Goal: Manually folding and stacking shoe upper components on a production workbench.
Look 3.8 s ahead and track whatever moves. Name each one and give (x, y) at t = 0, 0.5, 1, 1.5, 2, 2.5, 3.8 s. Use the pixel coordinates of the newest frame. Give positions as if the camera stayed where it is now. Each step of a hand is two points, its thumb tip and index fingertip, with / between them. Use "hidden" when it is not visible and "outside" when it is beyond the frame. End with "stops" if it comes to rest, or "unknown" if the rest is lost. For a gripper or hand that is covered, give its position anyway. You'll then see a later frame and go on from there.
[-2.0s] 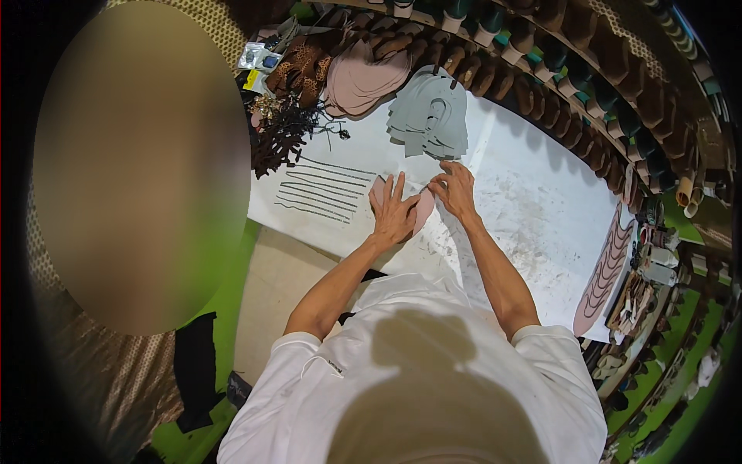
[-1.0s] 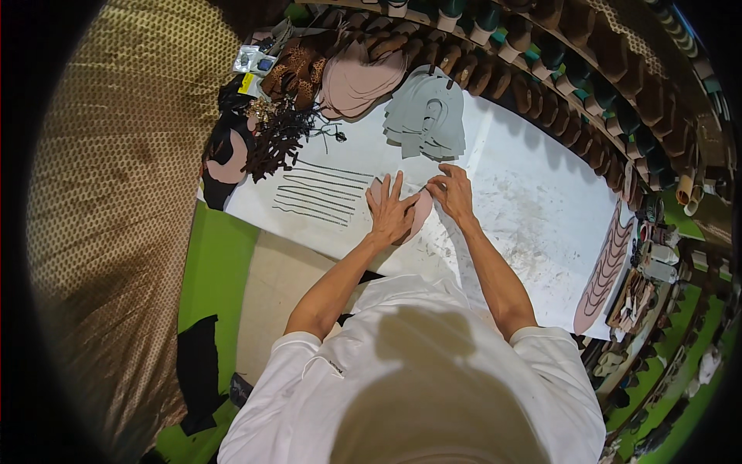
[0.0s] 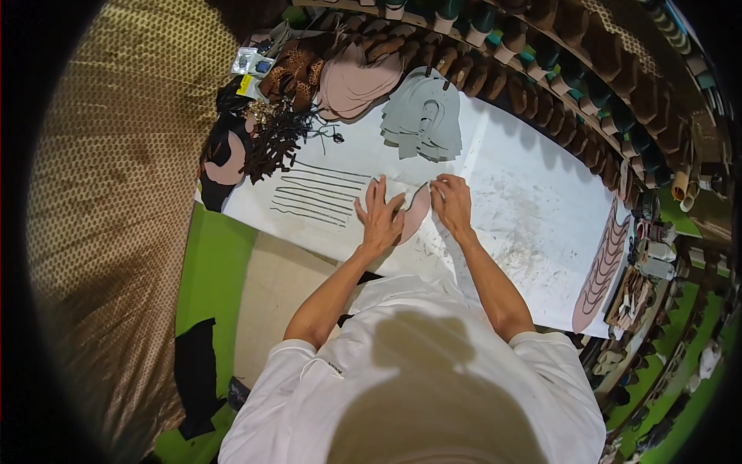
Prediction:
left hand: (400, 215)/(404, 199) (382, 227)/(386, 210) (384, 226)/(390, 207) (396, 220)/(402, 211) (401, 217)/(400, 212) (401, 214)/(398, 212) (390, 222)/(393, 206)
right hand: (435, 191)/(435, 184) (419, 217)/(412, 205) (416, 218)/(412, 208) (414, 213)/(412, 208) (413, 210)/(411, 206) (415, 208)/(412, 206) (412, 219)/(407, 211)

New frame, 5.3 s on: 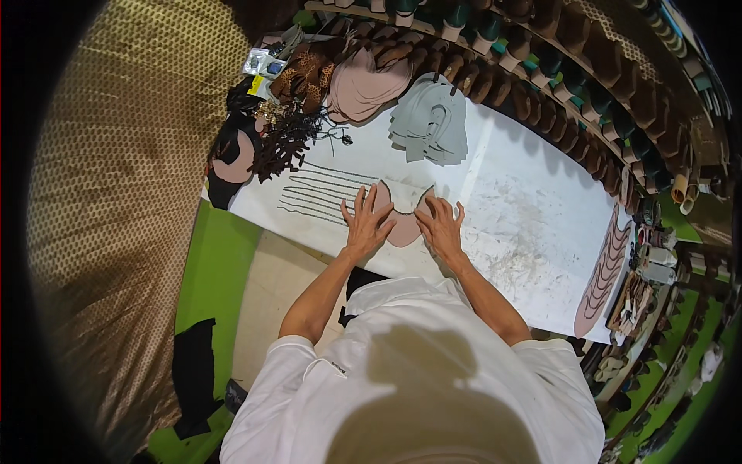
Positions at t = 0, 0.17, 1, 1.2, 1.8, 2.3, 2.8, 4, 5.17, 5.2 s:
pink U-shaped shoe upper: (403, 229) (404, 229) (404, 225) (404, 221) (447, 267) (492, 329) (550, 301) (589, 217) (596, 220) (596, 220)
thin black trim strip: (405, 213) (405, 214) (406, 212) (406, 209) (448, 258) (495, 322) (556, 292) (592, 208) (600, 211) (600, 211)
left hand: (395, 223)/(392, 206) (395, 224)/(393, 205) (378, 204)/(374, 205) (373, 204)/(370, 204) (408, 252)/(403, 247) (461, 307)/(456, 300) (527, 273)/(522, 265) (564, 188)/(557, 186) (433, 247)/(422, 229) (422, 249)/(409, 231)
right hand: (421, 224)/(418, 211) (421, 223)/(419, 209) (435, 206)/(438, 208) (434, 204)/(437, 207) (475, 246)/(476, 243) (514, 310)/(516, 304) (568, 290)/(570, 288) (597, 211)/(598, 210) (495, 227)/(497, 221) (486, 227)/(488, 222)

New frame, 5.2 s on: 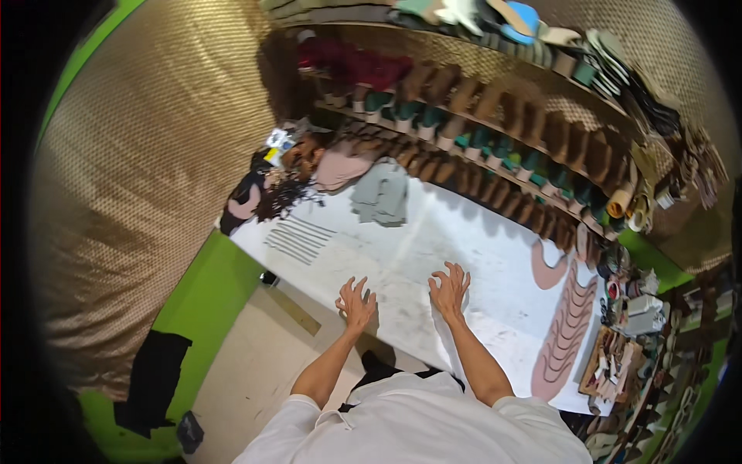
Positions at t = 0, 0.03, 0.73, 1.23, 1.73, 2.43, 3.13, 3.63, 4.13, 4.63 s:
pink U-shaped shoe upper: hidden hidden (334, 172) (334, 172) (334, 165) (341, 245) (336, 272) stops
thin black trim strip: (313, 225) (313, 225) (313, 225) (313, 225) (313, 225) (313, 225) (313, 225) (329, 229) (347, 263) (354, 284)
left hand: (375, 297)/(366, 279) (365, 298)/(355, 280) (291, 262)/(286, 246) (327, 209)/(328, 195) (336, 205)/(341, 189) (305, 243)/(308, 222) (313, 248)/(317, 238) (331, 243)/(338, 229) (336, 256)/(339, 257) (336, 268)/(342, 267)
right hand: (431, 282)/(434, 278) (422, 282)/(425, 278) (345, 221)/(349, 220) (342, 181)/(347, 178) (350, 152)/(354, 151) (353, 263)/(355, 260) (345, 245)/(348, 243) (337, 236)/(340, 233) (369, 286)/(372, 285) (376, 320)/(381, 317)

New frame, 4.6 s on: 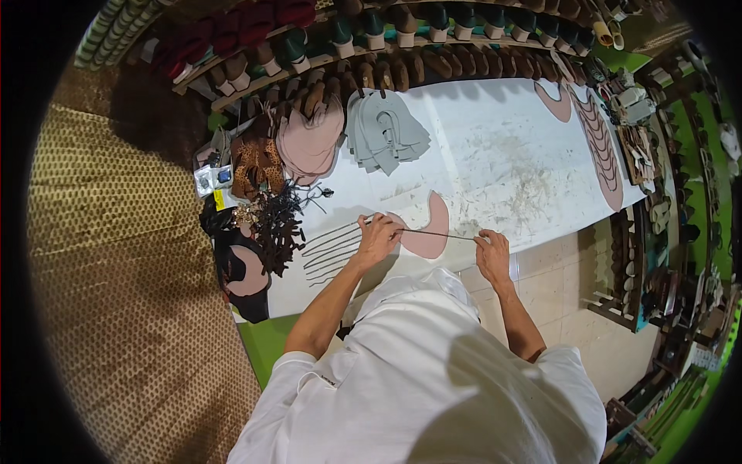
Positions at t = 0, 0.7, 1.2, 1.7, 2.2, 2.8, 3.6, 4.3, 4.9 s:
left hand: (398, 237)/(402, 230) (381, 241)/(391, 224) (382, 241)/(392, 223) (381, 241)/(391, 221) (383, 235)/(391, 216) (388, 234)/(393, 215) (389, 235)/(396, 215) (392, 235)/(396, 215) (396, 239)/(399, 218)
right hand: (475, 246)/(477, 241) (400, 233)/(401, 228) (400, 220)/(406, 217) (396, 219)/(400, 216) (397, 218)/(400, 215) (411, 223)/(412, 219) (409, 224)/(412, 223) (407, 226)/(412, 225) (414, 232)/(418, 225)

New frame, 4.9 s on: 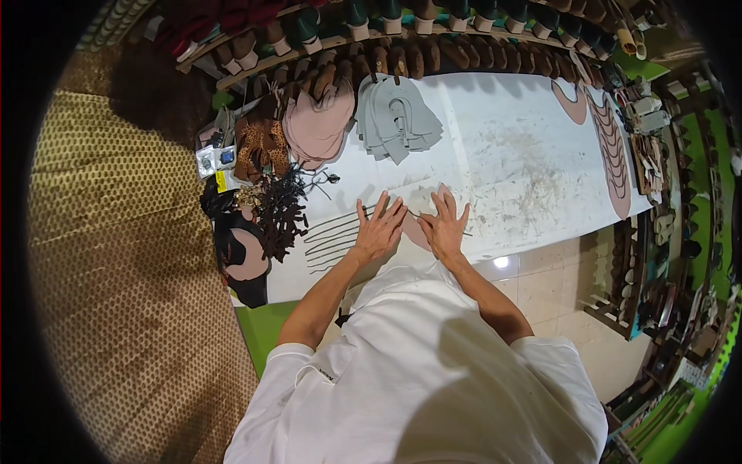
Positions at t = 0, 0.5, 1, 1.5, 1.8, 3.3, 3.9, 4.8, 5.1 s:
left hand: (400, 229)/(405, 208) (400, 230)/(406, 208) (399, 232)/(411, 212) (402, 234)/(414, 217) (405, 236)/(412, 218) (410, 237)/(417, 218) (408, 239)/(416, 218) (419, 240)/(420, 220) (420, 240)/(420, 219)
right hand: (419, 224)/(424, 216) (417, 226)/(419, 223) (416, 227)/(417, 224) (416, 226)/(417, 222) (418, 228)/(419, 225) (425, 226)/(426, 224) (424, 224)/(427, 223) (438, 228)/(441, 223) (440, 230)/(442, 226)

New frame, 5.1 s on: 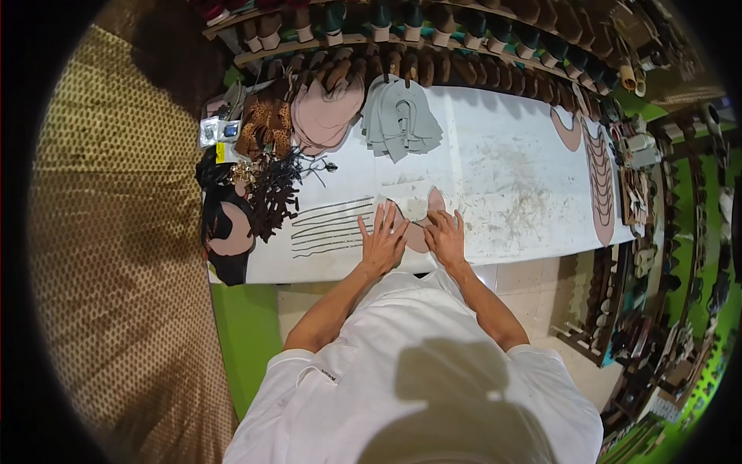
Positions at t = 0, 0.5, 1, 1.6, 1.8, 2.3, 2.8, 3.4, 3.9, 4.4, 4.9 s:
left hand: (405, 240)/(408, 220) (399, 241)/(405, 219) (398, 245)/(407, 220) (413, 242)/(413, 220) (416, 241)/(413, 221) stops
right hand: (426, 232)/(428, 230) (426, 225)/(427, 221) (426, 224)/(426, 220) (425, 223)/(426, 220) (428, 226)/(431, 219) (435, 220)/(436, 216) (435, 216)/(436, 212) (433, 213)/(432, 210) (431, 212)/(428, 209) (434, 215)/(434, 210) (431, 207)/(429, 205)

